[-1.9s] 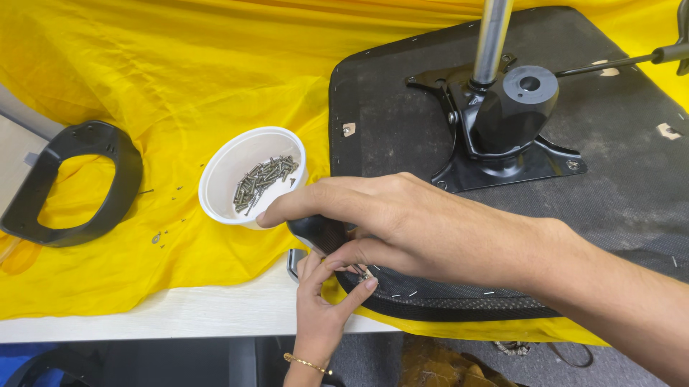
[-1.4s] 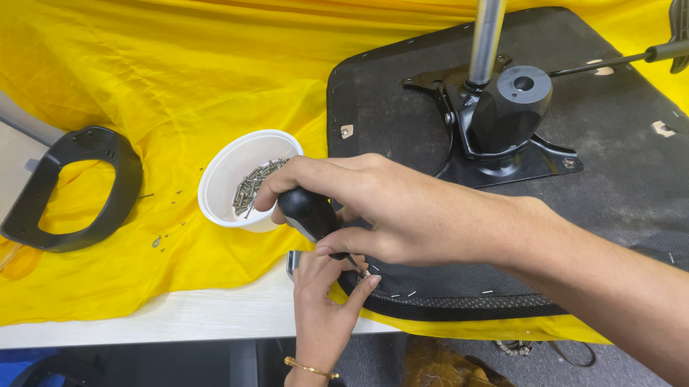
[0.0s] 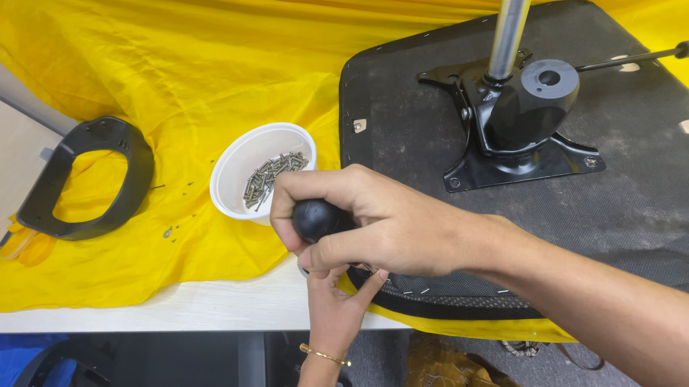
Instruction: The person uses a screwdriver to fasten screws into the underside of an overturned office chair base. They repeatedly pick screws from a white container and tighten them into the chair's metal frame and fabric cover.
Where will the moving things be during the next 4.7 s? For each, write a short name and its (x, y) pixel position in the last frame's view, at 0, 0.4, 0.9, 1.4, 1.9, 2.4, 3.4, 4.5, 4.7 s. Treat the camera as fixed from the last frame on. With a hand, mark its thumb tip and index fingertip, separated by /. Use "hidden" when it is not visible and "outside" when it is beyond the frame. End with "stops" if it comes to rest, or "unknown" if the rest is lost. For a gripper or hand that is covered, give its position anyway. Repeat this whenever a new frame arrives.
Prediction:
black-handled screwdriver: (328, 224) (343, 217) (320, 231) (322, 232) (332, 250) (331, 218) (331, 224) (326, 269) (306, 258)
left hand: (387, 272)/(374, 265) (385, 276)/(370, 272) (385, 277)/(375, 265) (378, 274)/(367, 261) (369, 269)/(350, 244) (380, 261)/(383, 252) (382, 256)/(392, 282) (380, 273)/(392, 287) (380, 271)/(392, 276)
right hand: (314, 267)/(306, 247) (314, 240)/(310, 221) (287, 269)/(282, 241) (292, 268)/(286, 238) (298, 267)/(300, 226) (339, 223)/(309, 211) (304, 195)/(338, 246) (280, 258)/(330, 300) (276, 235)/(309, 282)

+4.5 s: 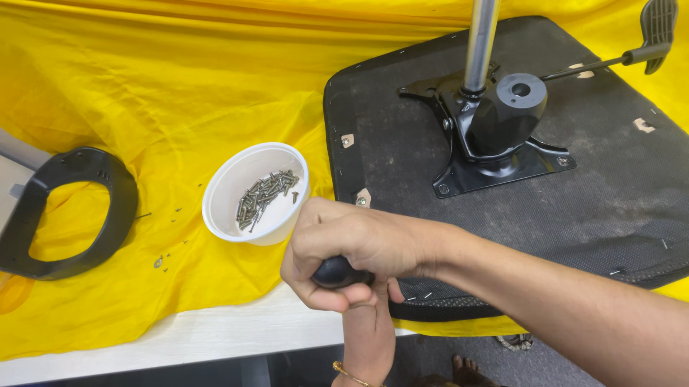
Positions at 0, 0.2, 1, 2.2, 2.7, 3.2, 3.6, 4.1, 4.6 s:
black-handled screwdriver: (342, 273) (320, 265) (307, 258) (315, 244) (317, 208) (368, 214) (395, 207) (394, 182) (401, 182)
left hand: (381, 277)/(393, 290) (380, 276)/(391, 280) (395, 277)/(395, 259) (409, 283)/(408, 271) (341, 261)/(348, 244) (274, 196)/(278, 186) (299, 204)/(308, 202) (306, 212)/(311, 208) (293, 203)/(296, 195)
right hand: (298, 266)/(348, 304) (290, 245)/(324, 289) (273, 246)/(278, 286) (311, 203)/(306, 251) (321, 135)/(323, 176) (347, 280)/(356, 273) (398, 271)/(399, 260) (393, 229)/(386, 201) (409, 240)/(395, 219)

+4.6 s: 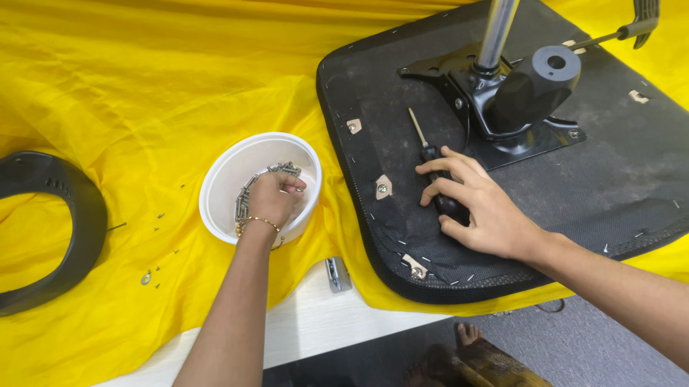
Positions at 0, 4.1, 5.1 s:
black-handled screwdriver: (435, 167) hidden (634, 130)
small silver screw: hidden (608, 100) (627, 100)
left hand: (300, 197)/(302, 188) (614, 105)/(619, 88) (598, 136)/(628, 87)

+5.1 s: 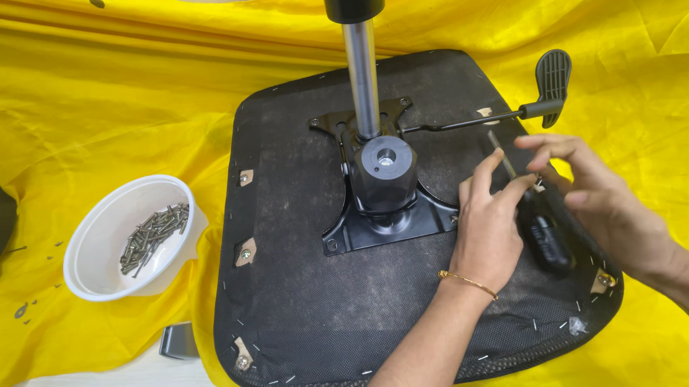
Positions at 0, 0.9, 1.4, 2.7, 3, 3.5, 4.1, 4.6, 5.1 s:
left hand: (507, 216)/(538, 170) (502, 219)/(528, 187) stops
right hand: (556, 198)/(541, 169) (536, 192)/(544, 171) (536, 186)/(546, 171) (534, 182)/(541, 165) (536, 181)/(544, 167) (553, 183)/(569, 155) (540, 183)/(539, 173) stops

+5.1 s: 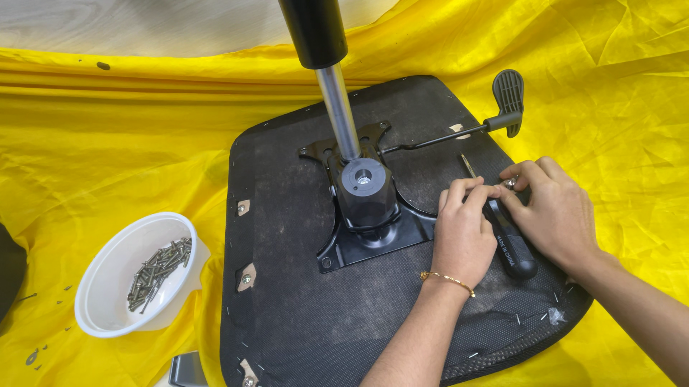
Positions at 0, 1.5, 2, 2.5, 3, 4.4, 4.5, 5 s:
right hand: (504, 188)/(507, 176) (500, 185)/(522, 183) (501, 188)/(504, 178) (500, 188)/(504, 172) (499, 187)/(506, 167) (501, 186)/(515, 161) stops

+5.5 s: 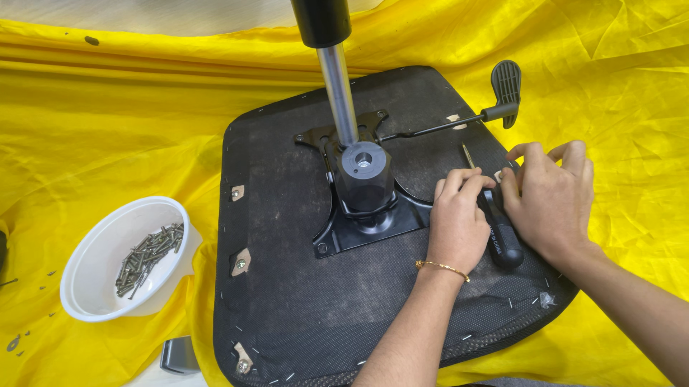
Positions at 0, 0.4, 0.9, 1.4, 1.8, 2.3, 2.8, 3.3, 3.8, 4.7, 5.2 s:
black-handled screwdriver: (494, 213) (494, 213) (494, 213) (494, 213) (500, 215) (523, 231) (598, 91) (578, 98) (571, 100) (525, 102) (538, 92)
left hand: (472, 208)/(492, 185) (474, 207)/(493, 185) (472, 207)/(493, 184) (474, 205)/(490, 181) (482, 203)/(480, 183) (514, 207)/(488, 198) (514, 217)/(514, 188) (519, 216)/(509, 185) (517, 214)/(509, 186) (516, 216)/(509, 187) (515, 214)/(507, 179)
right hand: (502, 173)/(514, 154) (502, 176)/(513, 147) (502, 172)/(510, 145) (496, 180)/(496, 160) (517, 212)/(476, 172) (528, 260)/(506, 217) (606, 94)/(630, 19) (598, 89)/(622, 4) (582, 92)/(604, 12) (521, 107)/(530, 30) (524, 94)/(557, 14)

